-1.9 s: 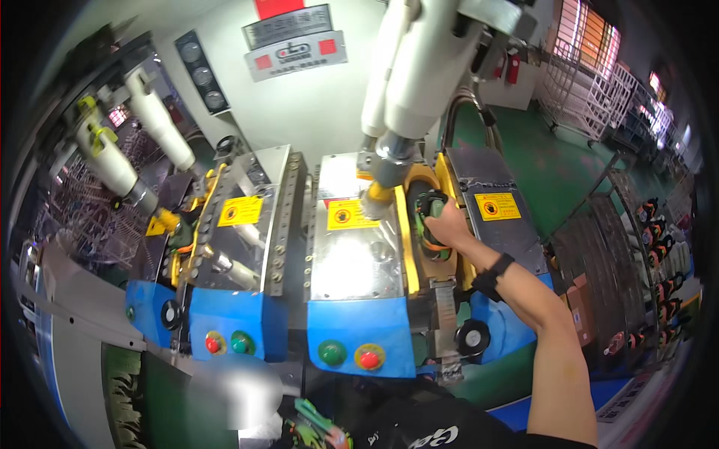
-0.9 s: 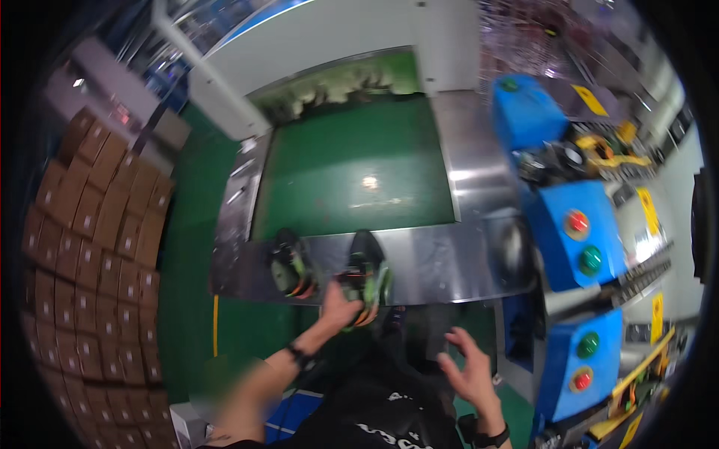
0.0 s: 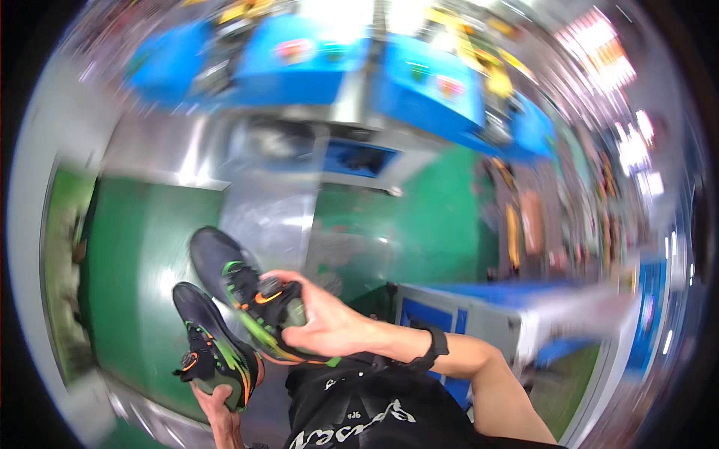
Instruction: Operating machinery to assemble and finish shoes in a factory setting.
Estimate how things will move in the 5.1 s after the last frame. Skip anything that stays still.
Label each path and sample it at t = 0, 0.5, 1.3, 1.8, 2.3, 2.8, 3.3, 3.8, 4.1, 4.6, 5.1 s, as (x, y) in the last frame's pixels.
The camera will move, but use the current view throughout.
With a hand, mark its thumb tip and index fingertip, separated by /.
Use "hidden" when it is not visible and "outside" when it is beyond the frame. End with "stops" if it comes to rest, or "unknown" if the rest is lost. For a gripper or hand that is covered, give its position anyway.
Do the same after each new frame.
black and green sneaker: (256, 301) outside outside hidden hidden hidden hidden hidden hidden hidden hidden
black and green sneaker: (216, 350) (513, 431) (562, 420) hidden hidden hidden hidden hidden hidden hidden hidden
black and green sneaker: outside outside outside outside outside outside outside outside (255, 3) (132, 94) (211, 222)
black and green sneaker: hidden hidden hidden (63, 261) (80, 226) (93, 327) (158, 251) (315, 30) (302, 21) (246, 1) (257, 22)
left hand: (227, 391)/(202, 363) (470, 433)/(488, 383) (433, 398)/(455, 382) (167, 348)/(156, 349) (174, 367)/(163, 367) (157, 338)/(165, 334) (182, 303)/(190, 265) (236, 34)/(217, 30) (256, 12)/(262, 6) (120, 147)/(122, 140) (217, 260)/(210, 267)
right hand: (295, 334)/(273, 282) outside (500, 420)/(508, 413) (171, 280)/(169, 266) (75, 224)/(69, 217) (124, 302)/(119, 274) (232, 285)/(209, 219) (359, 103)/(345, 90) (334, 71)/(336, 68) outside/(265, 1) (258, 12)/(270, 9)

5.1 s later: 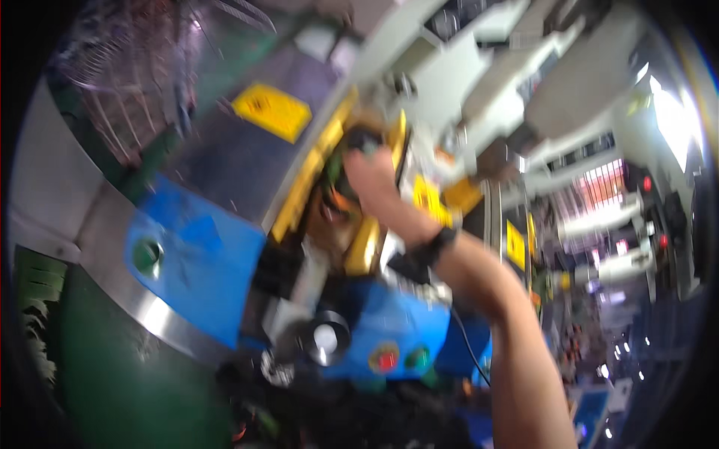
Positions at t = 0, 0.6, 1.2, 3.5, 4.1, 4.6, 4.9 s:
black and green sneaker: (538, 293) (538, 293) (538, 293) (538, 293) (523, 281) (550, 332) (512, 414)
black and green sneaker: (253, 413) (265, 420) outside hidden hidden hidden hidden
black and green sneaker: (346, 180) (372, 180) stops
black and green sneaker: hidden hidden hidden outside (532, 374) (522, 354) (518, 279)
left hand: outside/(245, 439) (278, 439)/(243, 422) outside outside (514, 281)/(508, 271) (524, 348)/(520, 322) (486, 448)/(474, 428)
right hand: (351, 159)/(364, 156) (391, 379)/(402, 337) unknown

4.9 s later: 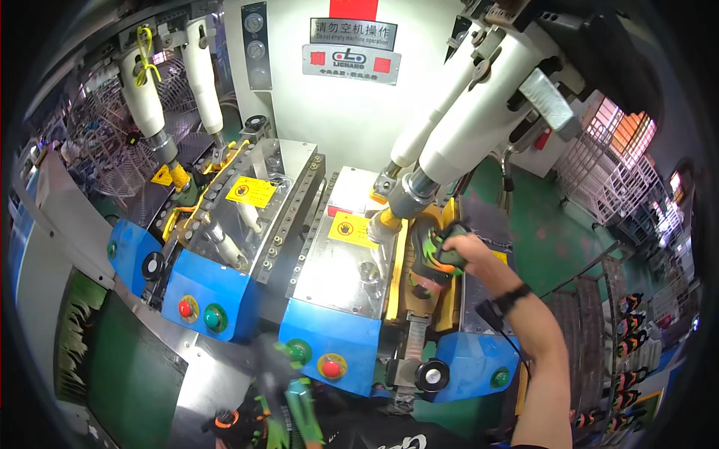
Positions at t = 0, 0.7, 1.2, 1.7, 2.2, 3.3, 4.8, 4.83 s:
black and green sneaker: (275, 404) (240, 404) (226, 406) (167, 448) (166, 443) hidden hidden hidden
left hand: outside/(266, 415) (227, 425)/(227, 419) (210, 432)/(210, 425) outside/(191, 446) outside unknown
right hand: (442, 250)/(443, 247) (389, 292)/(414, 257) (258, 420)/(248, 382) outside/(226, 421) outside/(202, 436) unknown

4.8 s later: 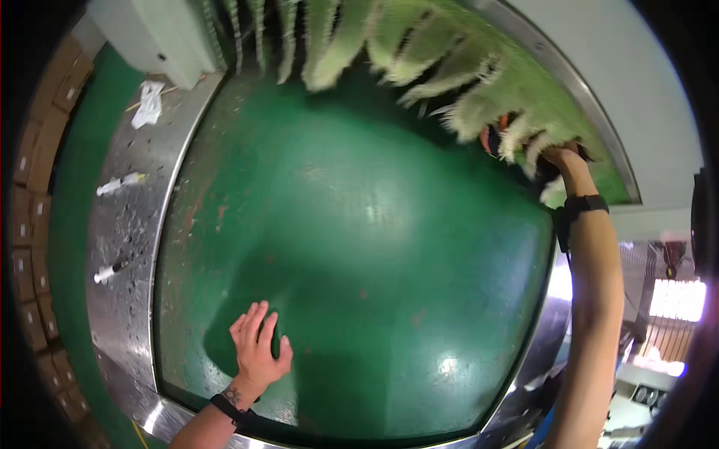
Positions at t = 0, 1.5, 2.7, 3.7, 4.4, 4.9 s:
black and green sneaker: (596, 429) (596, 429) (455, 420) outside outside outside
black and green sneaker: (522, 146) outside (591, 415) (598, 434) stops
left hand: (283, 339)/(273, 313) (573, 445)/(582, 441) outside/(431, 438) outside outside (270, 324)/(255, 294)
right hand: (524, 135)/(534, 125) outside (588, 408)/(585, 411) outside outside (368, 188)/(383, 126)

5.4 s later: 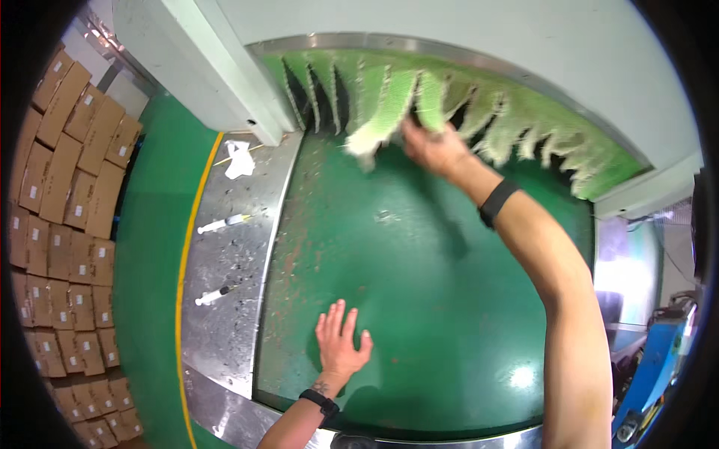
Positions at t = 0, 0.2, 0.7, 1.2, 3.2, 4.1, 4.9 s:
black and green sneaker: (418, 121) (418, 273) outside hidden hidden hidden hidden
left hand: (363, 331)/(355, 307) (360, 327)/(349, 305) outside/(521, 439) unknown
right hand: (411, 136)/(414, 127) (460, 285)/(471, 266) unknown

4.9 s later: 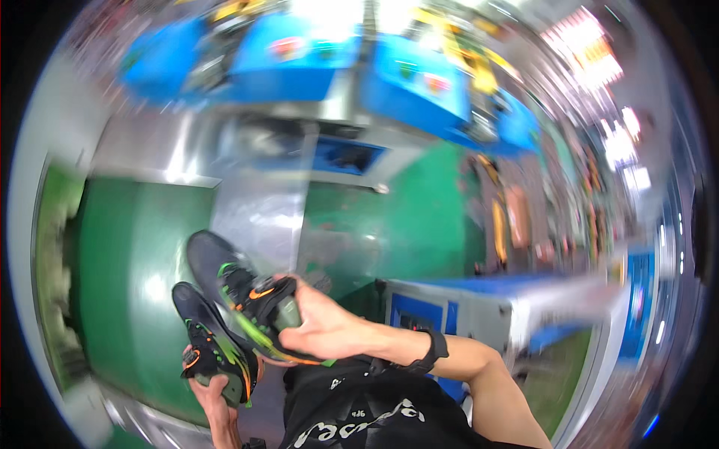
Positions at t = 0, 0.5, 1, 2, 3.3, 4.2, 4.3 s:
black and green sneaker: (213, 346) (500, 434) (542, 410) hidden hidden hidden hidden
black and green sneaker: (249, 301) outside outside hidden hidden hidden hidden
black and green sneaker: outside outside outside outside outside (234, 395) (233, 394)
left hand: (222, 385)/(192, 354) outside/(504, 404) (541, 410)/(560, 389) unknown
right hand: (287, 336)/(268, 286) outside outside (268, 368)/(249, 370) (362, 143)/(357, 144) (316, 256)/(305, 259) (305, 263)/(295, 266)

